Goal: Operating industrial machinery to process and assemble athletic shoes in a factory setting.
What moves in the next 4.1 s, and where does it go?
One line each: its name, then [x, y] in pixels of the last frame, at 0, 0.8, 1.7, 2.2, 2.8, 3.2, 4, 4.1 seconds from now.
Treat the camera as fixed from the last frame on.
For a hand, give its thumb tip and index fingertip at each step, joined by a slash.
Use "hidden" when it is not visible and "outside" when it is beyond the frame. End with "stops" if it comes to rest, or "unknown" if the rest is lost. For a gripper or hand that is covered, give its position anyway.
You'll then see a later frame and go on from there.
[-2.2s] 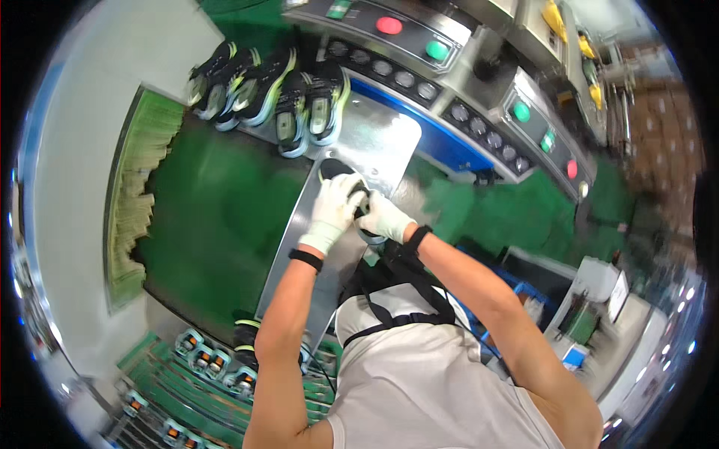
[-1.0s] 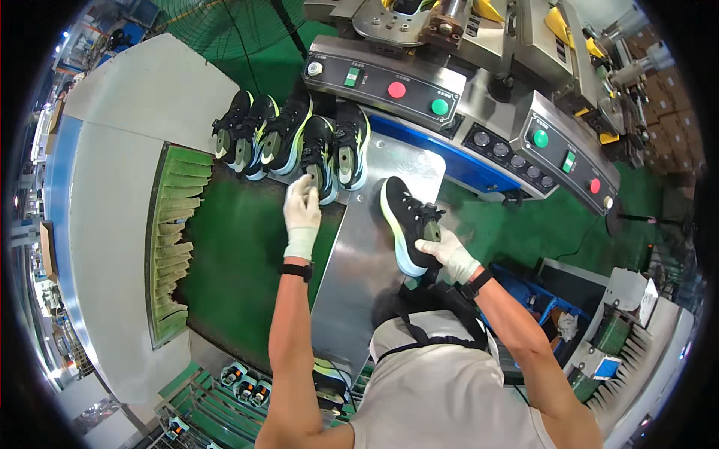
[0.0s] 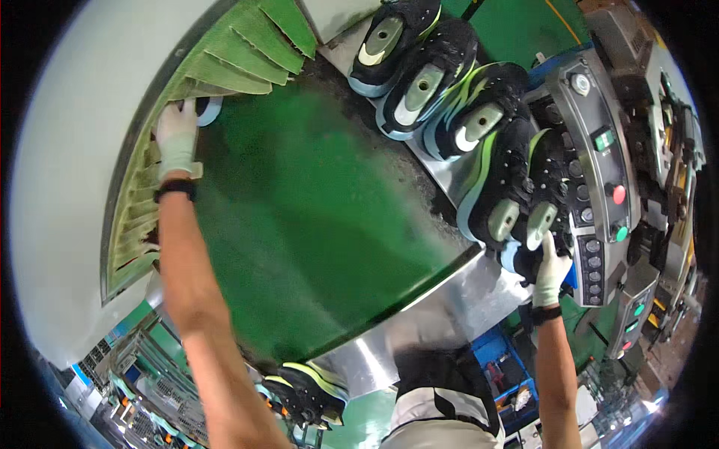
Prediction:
black sneaker with green-blue sole: [532, 256] [548, 234] [539, 254] stops
black sneaker with green-blue sole: [206, 109] [359, 279] [458, 333] [451, 337] [452, 334] [446, 329] [613, 322] [622, 315]
left hand: [190, 101]/[179, 105] [367, 296]/[334, 275] [438, 338]/[462, 310] [442, 336]/[459, 319] [434, 335]/[456, 318] [441, 333]/[463, 317] [664, 283]/[685, 257] [675, 252]/[691, 226]
right hand: [543, 232]/[551, 228] [542, 236]/[549, 231] [461, 347]/[476, 307] [464, 340]/[464, 312] [471, 333]/[464, 311] [466, 322]/[449, 311] [605, 358]/[612, 309] [612, 354]/[618, 307]

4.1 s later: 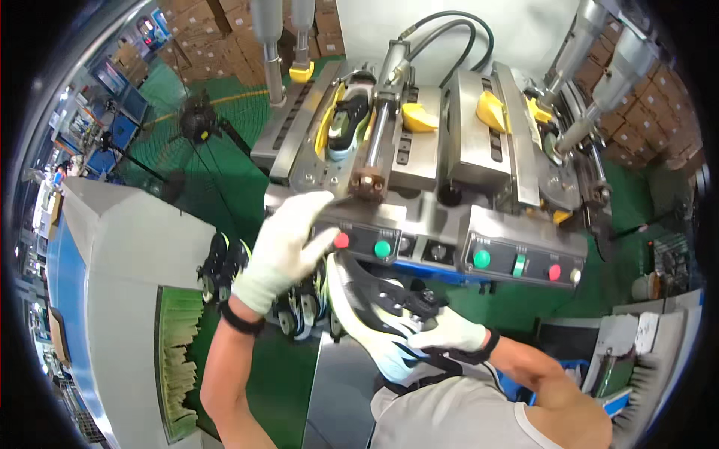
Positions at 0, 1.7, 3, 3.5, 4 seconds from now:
black sneaker with green-blue sole: [337, 317] [337, 317] [404, 383] [596, 439] hidden
black sneaker with green-blue sole: [380, 314] [361, 101] hidden hidden hidden
black sneaker with green-blue sole: [349, 121] [322, 368] [354, 393] [610, 386] [635, 366]
left hand: [331, 241]/[324, 201] [344, 376]/[324, 384] [347, 416]/[337, 399] [593, 394]/[605, 370] [610, 385]/[618, 371]
right hand: [404, 348]/[386, 308] [348, 73]/[338, 68] [411, 389]/[423, 363] [589, 441]/[594, 445] [625, 402]/[632, 400]

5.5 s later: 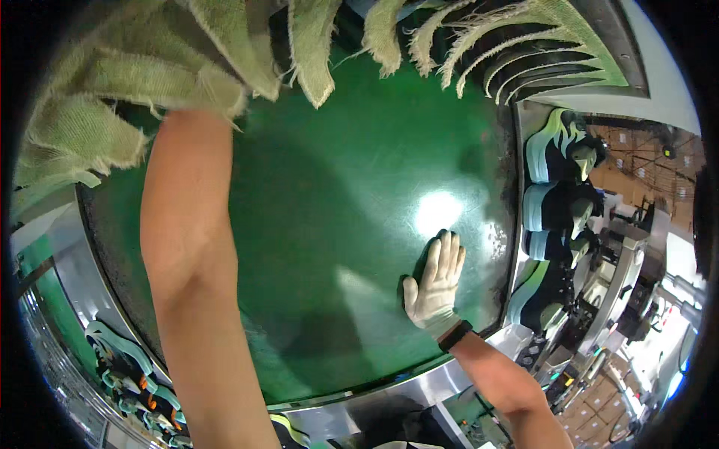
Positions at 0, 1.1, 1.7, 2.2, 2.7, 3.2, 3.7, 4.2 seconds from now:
black sneaker with green-blue sole: hidden hidden [339, 345] [449, 391] [440, 390] stops
left hand: [219, 50]/[210, 54] [297, 26]/[292, 6] [351, 390]/[325, 372] [434, 434]/[439, 417] [447, 399]/[465, 391] stops
right hand: [406, 280]/[436, 240] [372, 295]/[405, 250] [449, 412]/[460, 386] [459, 410]/[456, 391] [439, 406]/[454, 381] [431, 404]/[456, 384] [442, 407]/[460, 388] [455, 396]/[438, 393]

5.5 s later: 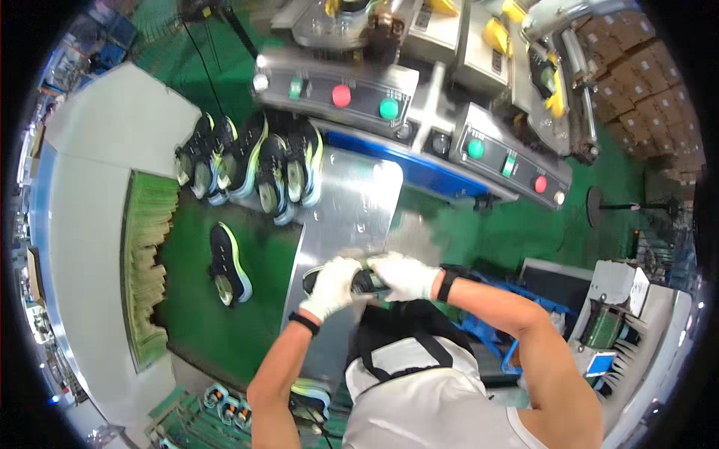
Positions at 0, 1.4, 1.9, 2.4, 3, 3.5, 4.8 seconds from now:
black sneaker with green-blue sole: [352, 9] [299, 21] [300, 297] [300, 283] [314, 271] [291, 245] [304, 252]
black sneaker with green-blue sole: [354, 280] outside [368, 18] outside stops
black sneaker with green-blue sole: [229, 264] [229, 264] [229, 264] [229, 264] [229, 264] [243, 286] [353, 323]
left hand: [365, 295]/[357, 271] [287, 43]/[255, 36] [309, 304]/[284, 318] [322, 284]/[300, 293] [242, 301]/[217, 294] [244, 289]/[232, 287] [339, 329]/[345, 309]
right hand: [378, 295]/[370, 268] outside [354, 20]/[351, 15] [350, 18]/[344, 4] [333, 296]/[331, 255] [308, 263]/[305, 230] [384, 313]/[365, 297]

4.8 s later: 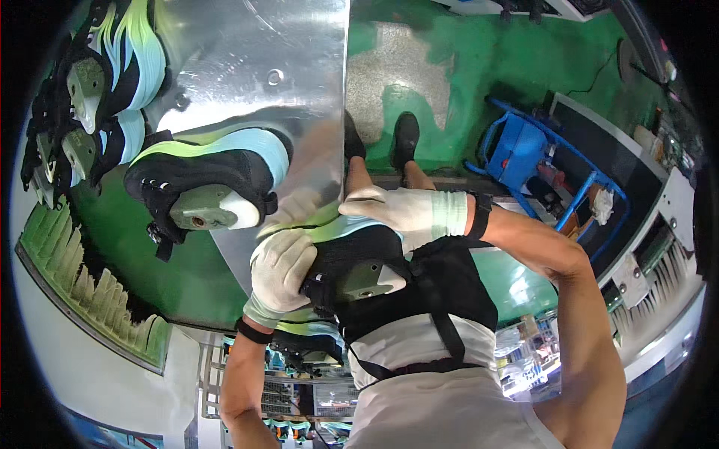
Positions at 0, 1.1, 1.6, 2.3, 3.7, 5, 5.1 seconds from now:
black sneaker with green-blue sole: [335, 260] [325, 257] [331, 232] [306, 274] hidden hidden hidden
left hand: [315, 275]/[312, 247] [307, 270]/[302, 244] [311, 257]/[288, 235] [319, 284]/[283, 254] unknown
right hand: [386, 216]/[348, 196] [391, 223]/[373, 223] [381, 206]/[354, 184] [383, 296]/[327, 227] unknown

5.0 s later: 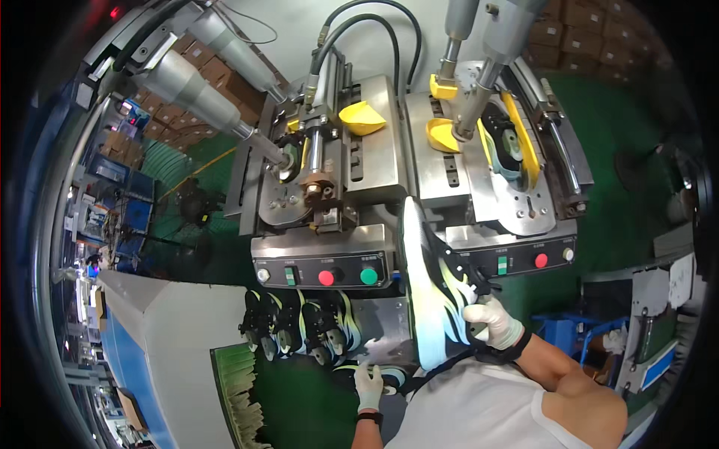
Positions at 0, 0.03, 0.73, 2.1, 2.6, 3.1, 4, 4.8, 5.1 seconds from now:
black sneaker with green-blue sole: [290, 157] [290, 157] [290, 157] [273, 232] [318, 409] [370, 419] [337, 427] [665, 340] [677, 325]
black sneaker with green-blue sole: [442, 286] [446, 284] [426, 273] [260, 212] [307, 170] [239, 302] [239, 302] hidden hidden
black sneaker with green-blue sole: [340, 326] [340, 326] [340, 326] [340, 326] [340, 326] [340, 326] [379, 351] [640, 406] [654, 389]
left hand: [376, 368]/[369, 364] [376, 367]/[369, 363] [330, 319]/[314, 306] [257, 250]/[257, 242] [325, 435]/[319, 436] [390, 415]/[380, 426] [355, 439]/[343, 431] [649, 353]/[664, 328] [674, 345]/[679, 328]
right hand: [460, 315]/[438, 285] [461, 315]/[439, 285] [463, 305]/[447, 270] [343, 208]/[334, 200] [328, 155]/[330, 151] [307, 248]/[285, 223] [385, 364]/[385, 353] unknown

